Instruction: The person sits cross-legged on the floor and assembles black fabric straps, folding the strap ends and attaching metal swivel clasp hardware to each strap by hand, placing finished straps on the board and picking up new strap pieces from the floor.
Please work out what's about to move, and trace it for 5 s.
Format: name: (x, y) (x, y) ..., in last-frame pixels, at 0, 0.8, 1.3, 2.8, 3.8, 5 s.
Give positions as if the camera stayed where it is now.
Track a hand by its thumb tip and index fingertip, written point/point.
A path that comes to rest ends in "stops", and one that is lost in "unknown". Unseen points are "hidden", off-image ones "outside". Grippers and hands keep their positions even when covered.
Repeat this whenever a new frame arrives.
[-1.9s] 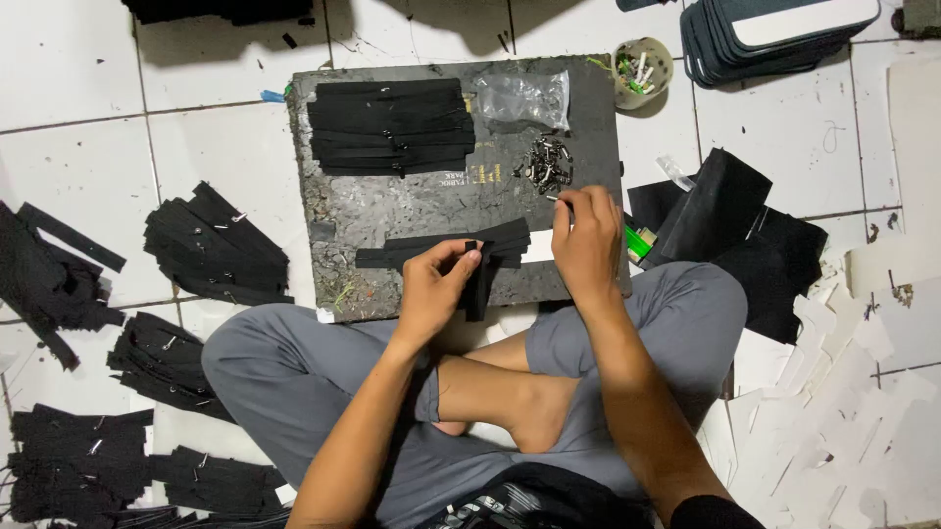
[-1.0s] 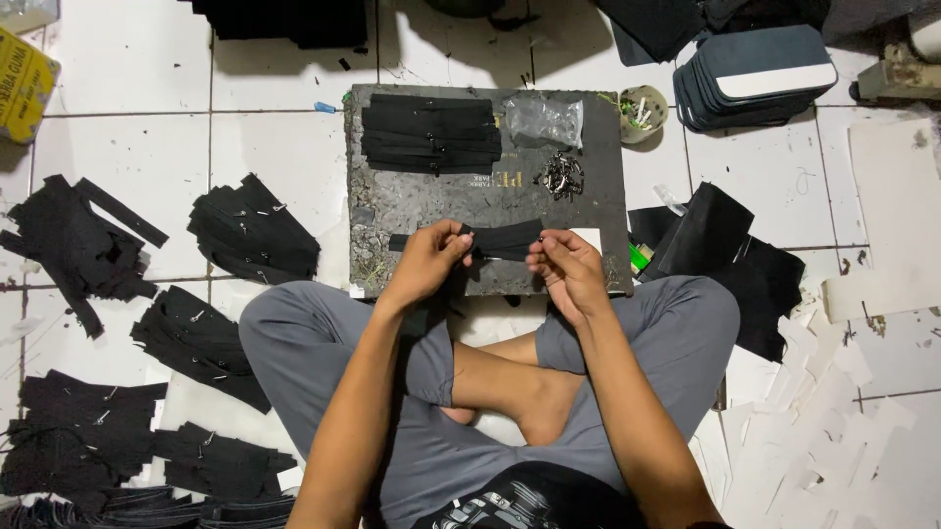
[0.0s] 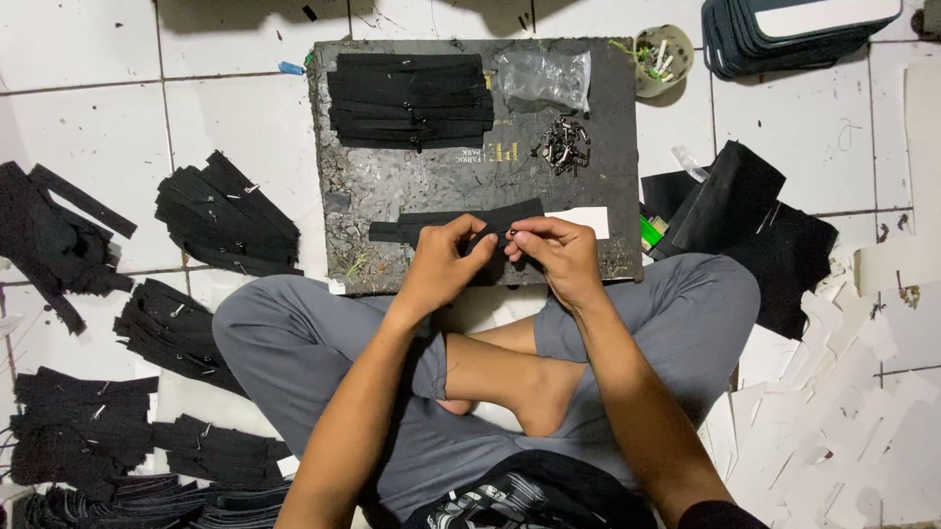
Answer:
black zipper strap: (485, 262) (490, 268) (492, 267) (504, 265) stops
left hand: (491, 242)/(487, 245) (493, 246)/(493, 248) (494, 240)/(497, 238) (501, 248)/(503, 246) (501, 245)/(505, 246) (505, 246)/(510, 251)

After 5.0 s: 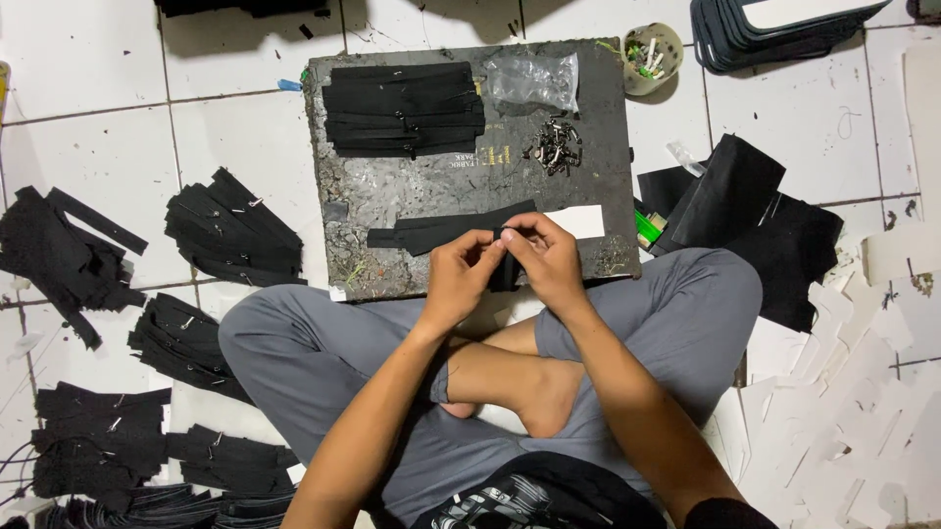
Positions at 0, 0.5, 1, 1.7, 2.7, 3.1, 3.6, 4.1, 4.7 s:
black zipper strap: (503, 267) (503, 265) (502, 265) (502, 268) (500, 268) (488, 259) (484, 257) (476, 235) (473, 244)
small metal slider clasp: hidden hidden (496, 228) hidden hidden (478, 242) (476, 236) (475, 230) (465, 231)
left hand: (500, 245)/(505, 250) (500, 244)/(504, 247) (495, 241)/(497, 239) (500, 245)/(504, 249) (493, 243)/(493, 243) (454, 214)/(458, 217) (483, 233)/(480, 239) (442, 208)/(447, 211) (428, 202)/(433, 207)
right hand: (510, 235)/(507, 227) (507, 237)/(506, 232) (507, 233)/(506, 231) (505, 238)/(505, 234) (500, 249)/(501, 250) (497, 261)/(486, 241) (496, 249)/(491, 244) (499, 252)/(493, 228) (503, 263)/(500, 225)

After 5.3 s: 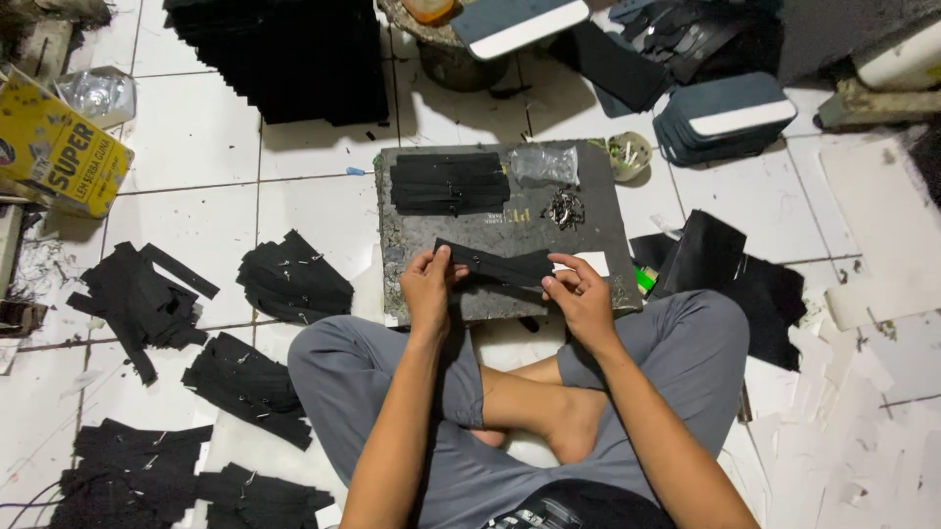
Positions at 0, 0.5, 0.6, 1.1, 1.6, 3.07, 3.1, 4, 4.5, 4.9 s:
black zipper strap: (494, 266) (486, 245) (480, 233) (457, 186) (457, 186) hidden hidden hidden hidden hidden
black zipper strap: hidden hidden hidden (508, 266) (508, 266) (500, 265) (498, 264) (501, 290) (503, 316) (513, 308)
small metal slider clasp: (476, 260) (471, 249) (463, 238) (459, 191) hidden hidden hidden hidden hidden hidden
left hand: (443, 250)/(446, 256) (433, 248)/(431, 247) (427, 239)/(424, 238) (402, 216)/(375, 198) (493, 276)/(493, 256) (466, 254)/(462, 236) (468, 254)/(460, 235) (490, 268)/(490, 265) (507, 271)/(508, 269) (503, 272)/(507, 273)
right hand: (546, 282)/(550, 258) (541, 243)/(545, 222) (534, 235)/(537, 214) (548, 196)/(550, 175) (554, 261)/(553, 246) (526, 280)/(524, 274) (523, 281)/(522, 274) (512, 269)/(511, 258) (517, 276)/(515, 270) (518, 269)/(516, 266)

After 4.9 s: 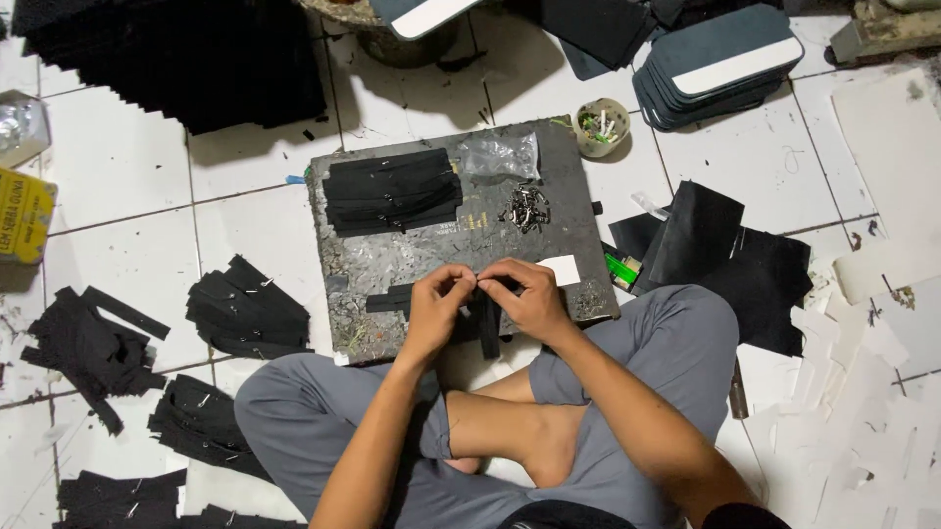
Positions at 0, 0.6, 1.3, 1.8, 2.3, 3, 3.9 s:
black zipper strap: (487, 317) (485, 311) (480, 308) (463, 305) (465, 306) (472, 311) (477, 311)
small metal slider clasp: hidden hidden hidden (508, 267) (498, 278) (488, 284) (481, 284)
right hand: (483, 283)/(481, 280) (483, 271)/(482, 269) (500, 223)/(497, 218) (518, 261)/(508, 257) (503, 283)/(497, 266) (493, 281)/(489, 272) (486, 289)/(485, 280)

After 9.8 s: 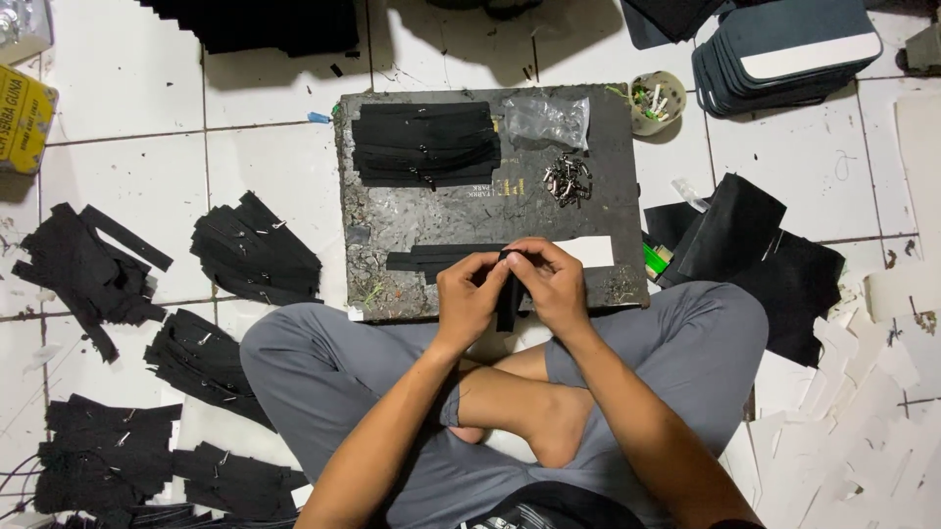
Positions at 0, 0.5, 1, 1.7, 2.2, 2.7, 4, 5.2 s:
black zipper strap: (507, 294) (505, 294) (505, 289) (500, 276) (495, 264) (493, 266) (429, 165) (429, 165)
small metal slider clasp: hidden hidden hidden (487, 257) (494, 257) (494, 263) (423, 166) (423, 166)
left hand: (506, 264)/(509, 262) (506, 265)/(509, 266) (489, 261)/(496, 254) (477, 246)/(475, 247) (468, 240)/(469, 242) (467, 240)/(469, 241) (356, 186)/(331, 168) (492, 277)/(489, 261)
right hand: (511, 257)/(510, 252) (510, 258)/(509, 253) (512, 262)/(513, 262) (505, 280)/(498, 259) (499, 272)/(496, 264) (501, 275)/(497, 268) (504, 154)/(523, 103) (548, 268)/(543, 264)

